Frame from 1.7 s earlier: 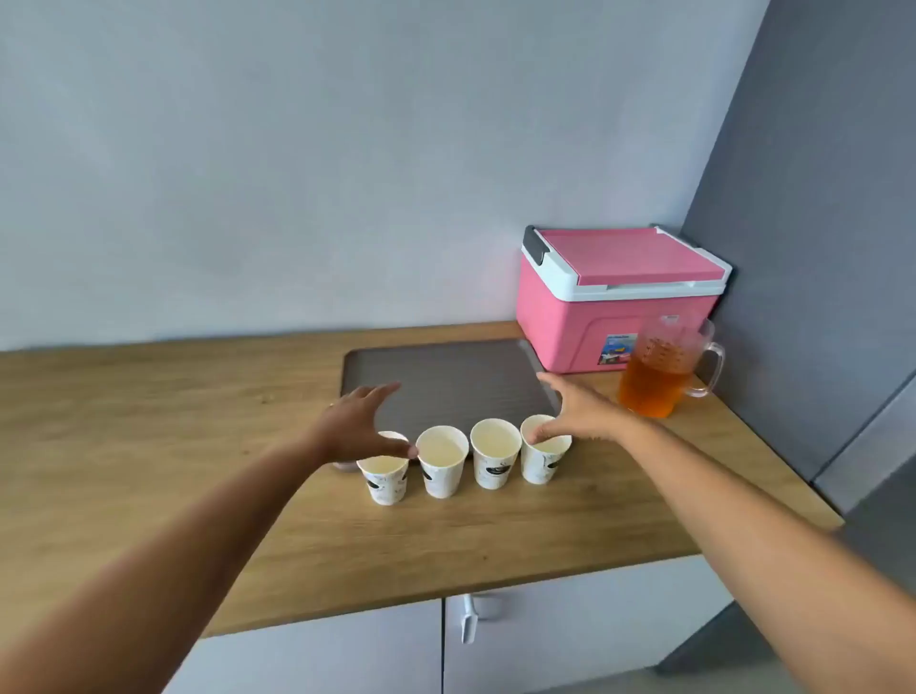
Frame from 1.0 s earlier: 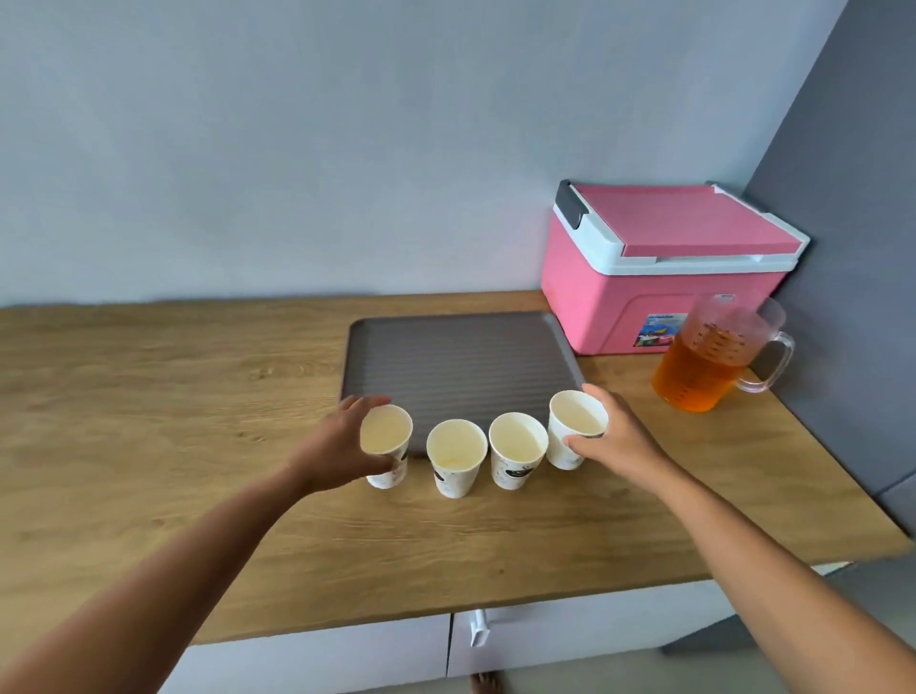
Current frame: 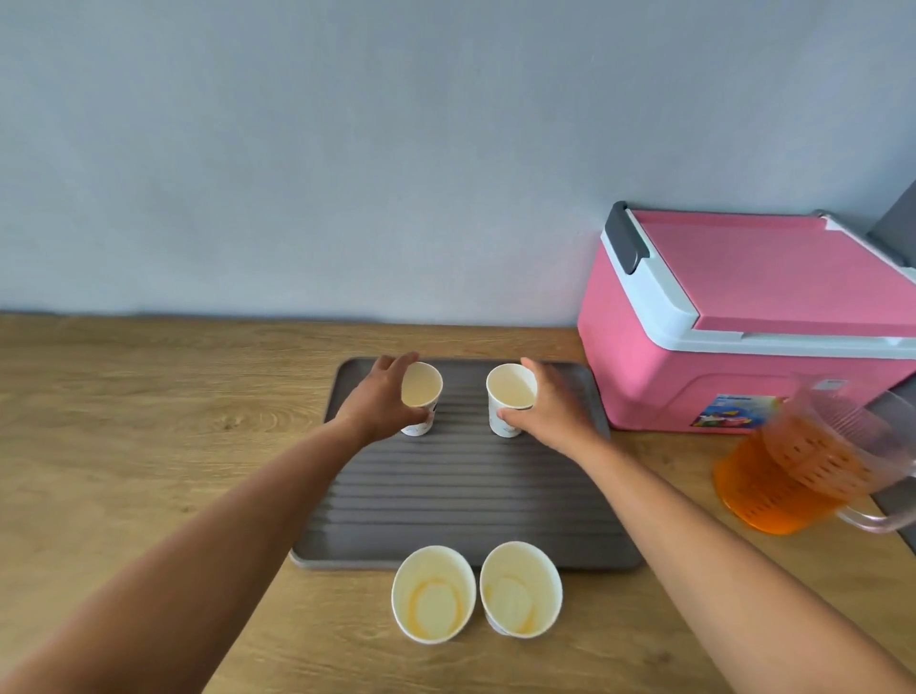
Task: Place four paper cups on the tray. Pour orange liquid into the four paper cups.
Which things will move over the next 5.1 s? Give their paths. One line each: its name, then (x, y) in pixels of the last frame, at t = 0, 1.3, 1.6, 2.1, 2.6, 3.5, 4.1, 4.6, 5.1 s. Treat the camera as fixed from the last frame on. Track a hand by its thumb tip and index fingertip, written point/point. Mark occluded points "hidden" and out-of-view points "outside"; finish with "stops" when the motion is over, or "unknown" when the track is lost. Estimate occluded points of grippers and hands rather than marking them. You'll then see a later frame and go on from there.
white printed paper cup: (434, 594) (432, 564) (411, 473) stops
white printed paper cup: (520, 590) (514, 574) (515, 479) stops
clear plastic measuring pitcher: (809, 461) (809, 461) (809, 461) (809, 461) (809, 461) (809, 461) (797, 467) (722, 492) (683, 507)
left hand: (432, 415)/(415, 352) (430, 616)/(433, 516) (419, 513)/(404, 432) (421, 516)/(390, 411) (567, 490)/(573, 463) (834, 413)/(832, 398) (804, 419)/(771, 393) (708, 512)/(665, 429) (557, 513)/(488, 425)
right hand: (499, 414)/(524, 360) (496, 617)/(511, 511) (496, 508)/(519, 437) (497, 514)/(546, 422) (778, 543)/(761, 531) outside/(910, 432) outside/(896, 422) (820, 428)/(837, 485) (759, 432)/(760, 473)

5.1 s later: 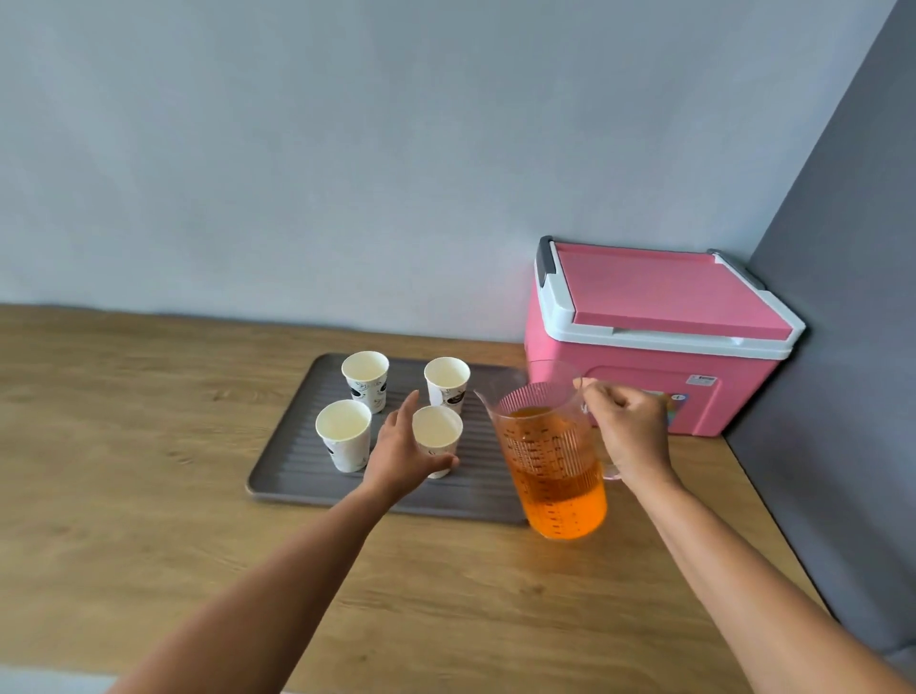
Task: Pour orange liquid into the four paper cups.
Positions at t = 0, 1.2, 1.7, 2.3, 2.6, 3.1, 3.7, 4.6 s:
left hand: (458, 461)/(414, 393) (453, 451)/(430, 406) (455, 458)/(432, 406) (456, 465)/(433, 412) stops
right hand: (588, 384)/(582, 410) (548, 386)/(546, 402) (542, 383)/(547, 401) (537, 386)/(550, 418) (536, 386)/(551, 417) (537, 383)/(549, 413) (536, 381)/(554, 415) (533, 381)/(560, 415)

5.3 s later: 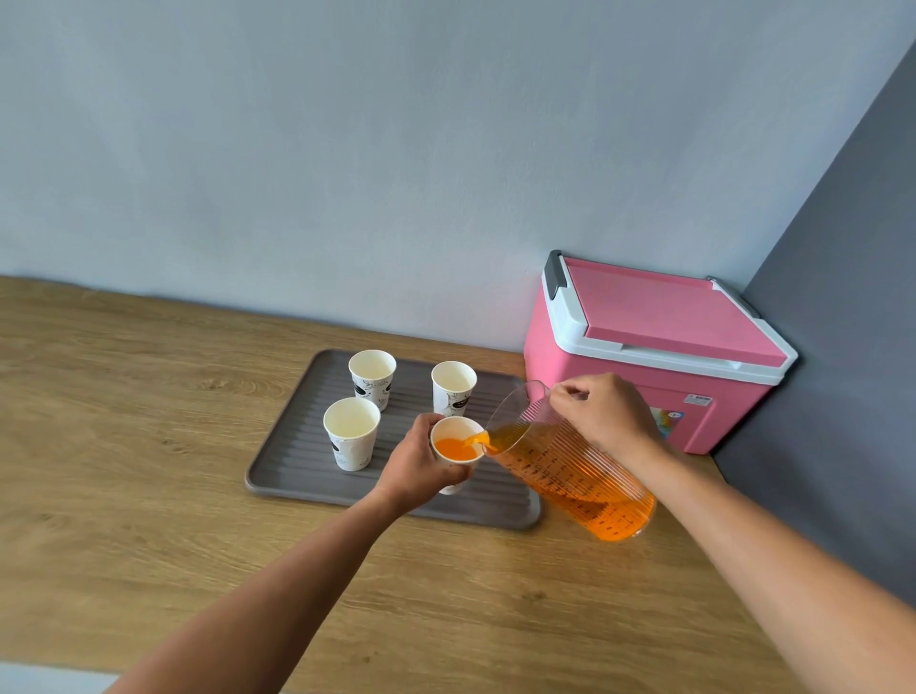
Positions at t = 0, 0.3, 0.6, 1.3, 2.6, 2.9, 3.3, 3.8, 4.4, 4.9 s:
white printed paper cup: (457, 452) (457, 452) (457, 451) (458, 454) (458, 458) (461, 448) (451, 443) (447, 443) (432, 457) (432, 457)
clear plastic measuring pitcher: (568, 464) (568, 462) (567, 463) (568, 464) (569, 473) (565, 476) (557, 469) (551, 466) (528, 457) (514, 453)
left hand: (476, 467)/(449, 420) (476, 467)/(449, 420) (476, 467)/(449, 420) (477, 469)/(450, 424) (477, 474)/(451, 428) (477, 466)/(452, 419) (468, 461)/(440, 417) (464, 464)/(428, 403) (383, 449)/(322, 390) (373, 448)/(340, 413)
right hand: (552, 388)/(575, 424) (551, 386)/(571, 422) (551, 386)/(571, 422) (552, 390)/(575, 424) (556, 396)/(578, 434) (572, 398)/(581, 433) (581, 388)/(586, 419) (572, 390)/(572, 419) (543, 376)/(548, 408) (529, 371)/(532, 403)

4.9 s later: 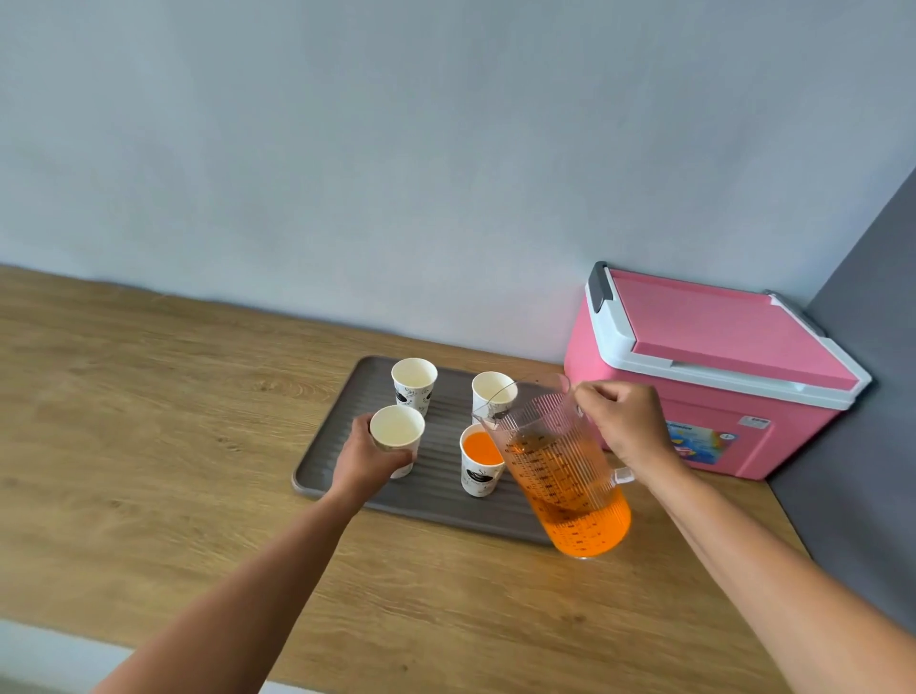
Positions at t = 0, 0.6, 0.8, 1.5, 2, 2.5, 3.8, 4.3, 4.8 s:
white printed paper cup: (398, 436) (437, 436) (435, 440) (436, 447) (437, 447) (438, 450) (439, 459) stops
left hand: (414, 456)/(382, 420) (449, 464)/(423, 409) (448, 471)/(425, 413) (453, 477)/(430, 416) (451, 478)/(429, 418) (455, 480)/(429, 420) (461, 488)/(435, 430) (459, 490)/(433, 434) (459, 492)/(432, 438)
right hand: (576, 387)/(578, 420) (550, 371)/(544, 388) (541, 372)/(536, 384) (527, 374)/(530, 399) (527, 375)/(530, 396) (525, 374)/(526, 384) stops

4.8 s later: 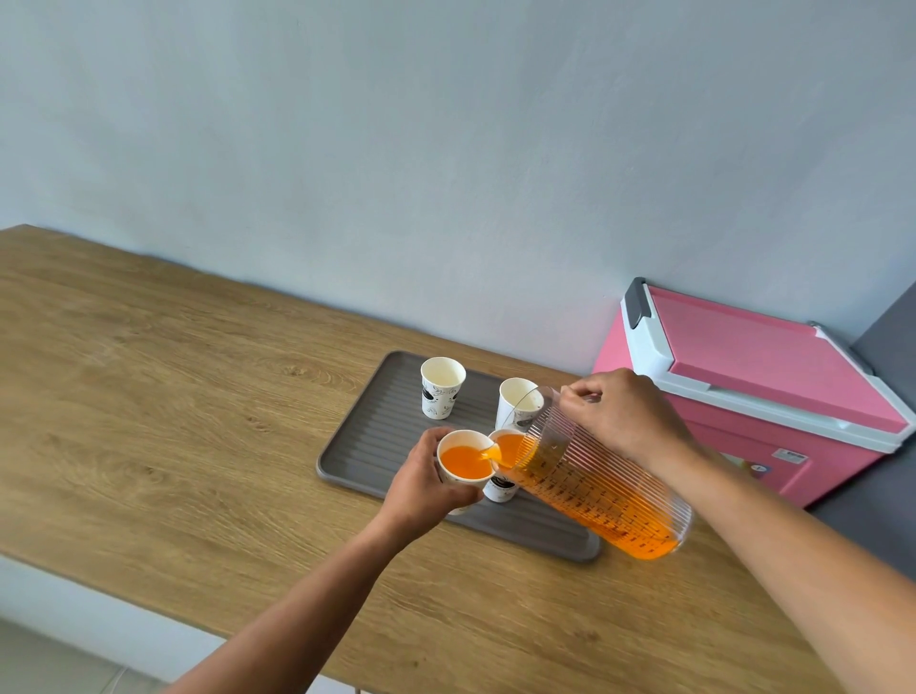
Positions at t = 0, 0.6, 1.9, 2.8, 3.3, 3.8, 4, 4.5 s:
white printed paper cup: (465, 465) (466, 468) (444, 442) stops
white printed paper cup: (518, 402) (518, 402) (518, 402) (518, 402) (518, 402) (521, 402) (522, 402) (548, 375)
clear plastic measuring pitcher: (594, 475) (593, 479) (599, 474) (615, 478) (641, 488) (655, 490) (658, 489) (674, 469)
left hand: (484, 495)/(460, 438) (486, 497)/(459, 439) (459, 467)/(433, 418) (469, 426)/(429, 366) (533, 416)/(506, 360) (527, 422)/(508, 378) (533, 426)/(516, 376) (558, 396)/(548, 344)
right hand: (558, 388)/(558, 397) (557, 392)/(558, 403) (633, 392)/(645, 429) (656, 393)/(648, 420) (691, 406)/(679, 434) (704, 415)/(691, 443) (704, 413)/(691, 439) (720, 386)/(711, 415)

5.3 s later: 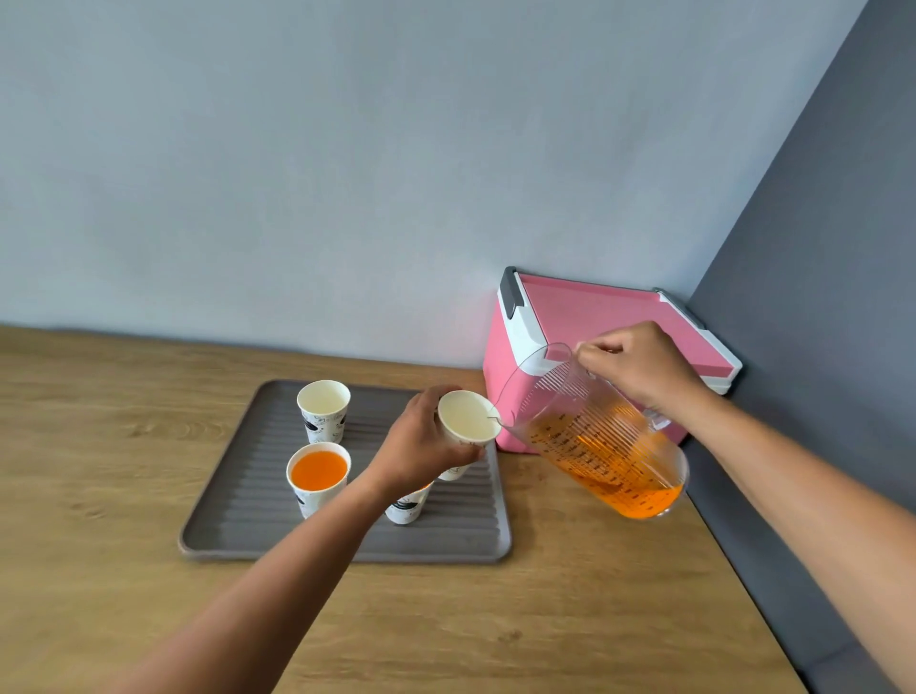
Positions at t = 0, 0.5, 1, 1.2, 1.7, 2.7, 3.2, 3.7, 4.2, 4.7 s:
white printed paper cup: (464, 431) (470, 443) (474, 448) (477, 450) (478, 455) (482, 467) (482, 472) (484, 472) (489, 478) (492, 480)
clear plastic measuring pitcher: (593, 434) (602, 435) (610, 440) (612, 441) (615, 446) (617, 458) (618, 459) (620, 460) (624, 464) (627, 467)
left hand: (485, 453)/(465, 392) (489, 465)/(469, 404) (492, 470)/(471, 406) (495, 474)/(473, 407) (497, 475)/(475, 412) (500, 487)/(477, 425) (501, 491)/(476, 430) (505, 491)/(478, 432) (510, 497)/(483, 438) (514, 498)/(487, 439)
right hand: (571, 347)/(571, 359) (563, 353)/(565, 355) (568, 358)/(567, 371) (569, 363)/(569, 377) (568, 364)/(566, 374) (567, 378)/(566, 385) (567, 380)/(567, 388) (567, 380)/(570, 388) (571, 382)/(573, 386) (574, 386)/(582, 402)

